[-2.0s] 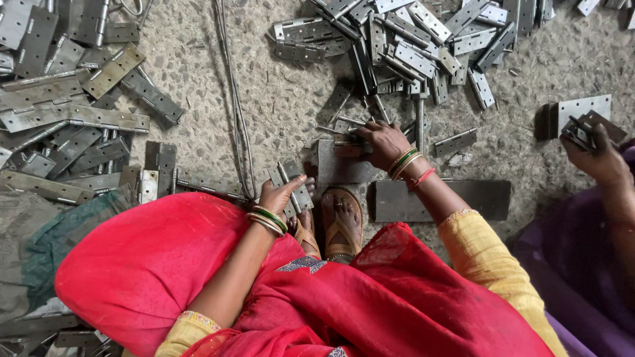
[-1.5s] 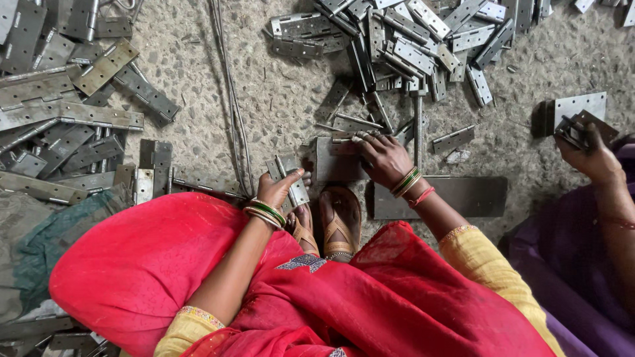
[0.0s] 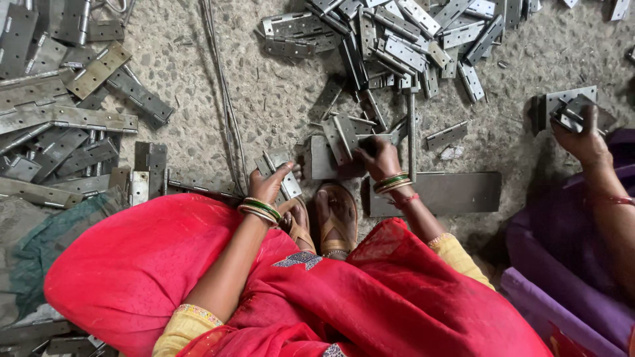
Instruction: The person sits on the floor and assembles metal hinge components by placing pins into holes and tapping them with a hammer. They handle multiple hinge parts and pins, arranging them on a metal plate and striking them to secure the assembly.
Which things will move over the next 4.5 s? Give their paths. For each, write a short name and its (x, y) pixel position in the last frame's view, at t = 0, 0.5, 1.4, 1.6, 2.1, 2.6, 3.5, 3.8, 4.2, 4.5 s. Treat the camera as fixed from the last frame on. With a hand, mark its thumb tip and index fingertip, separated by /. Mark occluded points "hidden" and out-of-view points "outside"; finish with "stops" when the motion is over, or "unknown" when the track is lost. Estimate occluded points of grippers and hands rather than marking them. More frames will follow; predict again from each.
stack of metal hinges: (281, 176) (236, 155) (245, 158) (251, 158) (285, 156) (305, 167) (284, 168) (288, 169) (287, 160) (286, 159)
dark steel hinge with pin: (339, 138) (320, 140) (315, 163) (316, 155) (287, 154) hidden hidden hidden hidden hidden
steel hinge with pin: hidden hidden hidden hidden hidden (394, 49) (401, 57) (402, 72) (364, 127) (360, 125)
left hand: (294, 163)/(281, 161) (239, 141)/(231, 139) (240, 139)/(238, 134) (251, 139)/(247, 134) (256, 138)/(288, 133) (287, 158)/(310, 152) (294, 167)/(296, 159) (300, 164)/(301, 155) (301, 155)/(304, 149) (300, 154)/(302, 147)
right hand: (358, 146)/(362, 143) (343, 155)/(343, 151) (335, 162)/(335, 159) (337, 159)/(338, 159) (355, 144)/(351, 147) (406, 76)/(408, 41) (408, 83)/(407, 60) (409, 96)/(407, 77) (374, 150)/(368, 127) (367, 150)/(365, 127)

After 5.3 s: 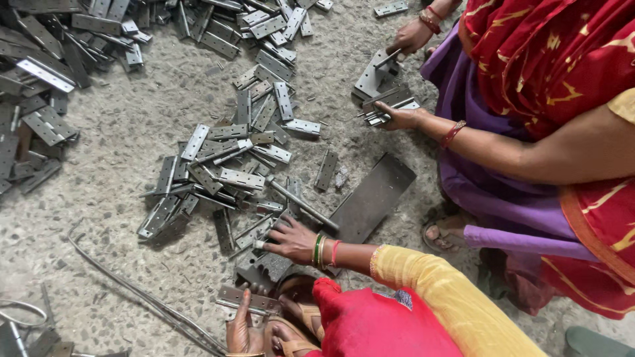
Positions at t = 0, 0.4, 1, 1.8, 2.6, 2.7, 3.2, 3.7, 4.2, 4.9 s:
left hand: (245, 296)/(243, 287) (244, 291)/(246, 283) (238, 292)/(244, 283) (238, 289)/(244, 282) (229, 289)/(241, 282) (228, 289)/(240, 282) (234, 289)/(245, 283) (230, 291)/(241, 283) stops
right hand: (279, 251)/(256, 247) (281, 252)/(261, 244) (279, 253)/(261, 244) (280, 251)/(261, 242) (275, 250)/(269, 241) (275, 250)/(269, 241) (278, 250)/(268, 240) (281, 249)/(267, 242) (280, 252)/(273, 243) (282, 253)/(274, 247)

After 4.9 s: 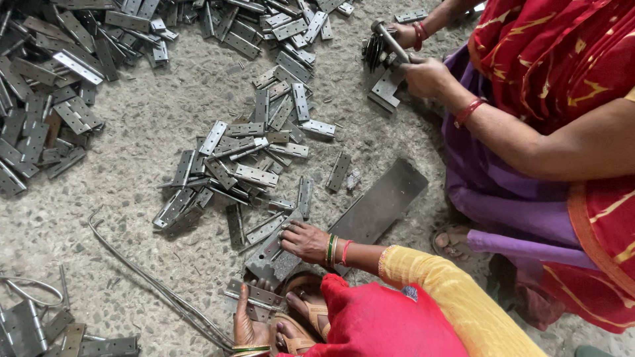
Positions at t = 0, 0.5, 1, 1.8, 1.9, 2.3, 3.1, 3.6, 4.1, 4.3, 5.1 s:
stack of metal hinges: (254, 299) (256, 300) (257, 284) (254, 286) (253, 288) (261, 273) (258, 291) (255, 292) (257, 289) (258, 291) (265, 287)
steel hinge with pin: (279, 250) (269, 246) (268, 270) (274, 269) (271, 267) (277, 259) hidden hidden hidden hidden hidden
steel hinge with pin: hidden hidden hidden hidden hidden hidden (258, 173) (283, 226) (271, 264) (275, 274) (282, 272)
left hand: (242, 287)/(251, 282) (247, 284)/(254, 277) (264, 278)/(257, 269) (272, 279)/(259, 275) (271, 279)/(258, 275) (258, 277)/(258, 271) (254, 281)/(257, 276) (252, 281)/(250, 279) (273, 277)/(268, 279) (273, 279)/(266, 275) (275, 284)/(267, 277)
right hand: (292, 249)/(285, 242) (285, 249)/(281, 241) (281, 284)/(282, 272) (282, 284)/(285, 272) (282, 283)/(285, 271) (284, 271)/(285, 252) (266, 172)/(262, 168) (301, 233)/(279, 223) (289, 266)/(282, 259) (288, 282)/(281, 269) (295, 268)/(289, 265)

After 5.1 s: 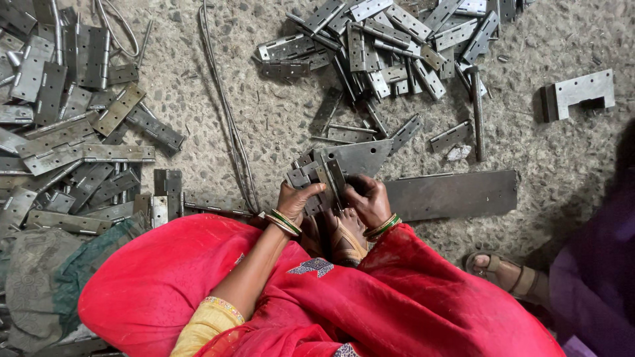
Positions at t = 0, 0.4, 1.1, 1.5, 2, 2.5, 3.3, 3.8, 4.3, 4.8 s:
steel hinge leaf: hidden hidden hidden (377, 117) (389, 120) (359, 160) (359, 153) (375, 146) hidden hidden
steel hinge leaf with pin: hidden hidden hidden hidden hidden hidden hidden hidden (395, 45) (366, 143)
left hand: (323, 187)/(320, 175) (318, 186)/(316, 173) (296, 170)/(314, 165) (314, 180)/(316, 172) (317, 177)/(311, 172) (315, 173)/(312, 167) stops
right hand: (347, 188)/(343, 181) (352, 183)/(347, 179) (341, 187)/(338, 173) (373, 118)/(375, 111) (387, 109)/(386, 103) (383, 178)/(370, 156) (377, 171)/(378, 160) (362, 147)/(368, 140) (383, 58)/(399, 51) (377, 158)/(379, 149)

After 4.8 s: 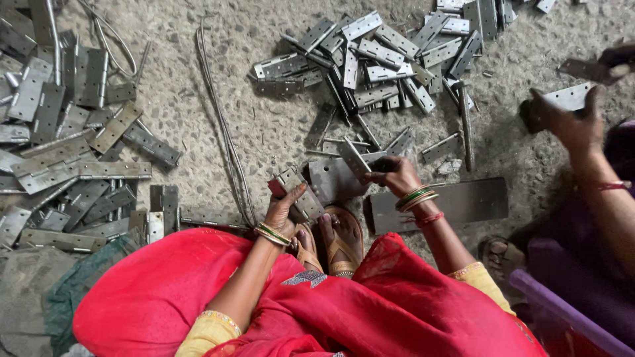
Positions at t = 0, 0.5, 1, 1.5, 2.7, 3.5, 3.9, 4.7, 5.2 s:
steel hinge leaf with pin: (355, 160) (359, 163) (354, 176) (348, 176) hidden hidden hidden hidden hidden
right hand: (367, 174)/(368, 165) (354, 183)/(361, 171) (366, 191)/(352, 171) (360, 189)/(352, 169) (353, 76)/(364, 72) (373, 151)/(362, 139) (362, 186)/(350, 164) (373, 129)/(372, 108) (383, 109)/(377, 96)

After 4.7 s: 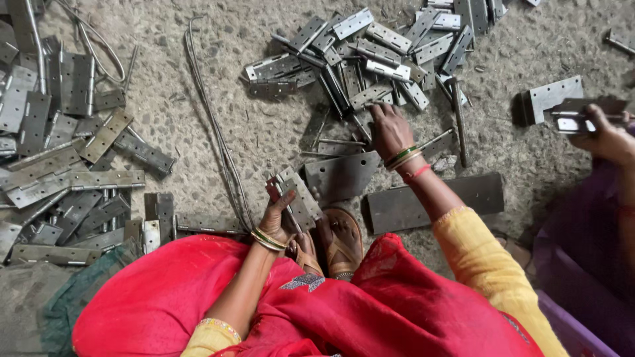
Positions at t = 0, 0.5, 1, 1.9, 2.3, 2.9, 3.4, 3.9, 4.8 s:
stack of metal hinges: (294, 200) (294, 202) (294, 200) (298, 205) (295, 201) (296, 201) (302, 204) (303, 183) (331, 193)
small steel hammer: (459, 123) (459, 123) (459, 123) (459, 123) (459, 123) (459, 123) (459, 123) (453, 113) (331, 203)
shiny steel hinge: (371, 96) (370, 97) (350, 165) (350, 173) (342, 175) (349, 177) (303, 201) hidden hidden
left hand: (292, 196)/(299, 184) (291, 195)/(299, 185) (297, 194)/(302, 184) (298, 197)/(303, 186) (296, 196)/(302, 187) (294, 197)/(298, 185) (297, 202)/(305, 188) (326, 199)/(318, 181) (349, 207)/(339, 179)
right hand: (367, 128)/(365, 107) (376, 108)/(369, 95) (359, 171)/(351, 158) (356, 188)/(345, 166) (356, 181)/(346, 166) (355, 191)/(352, 175) (337, 195)/(340, 187) (448, 148)/(465, 132) (355, 218)/(366, 218)

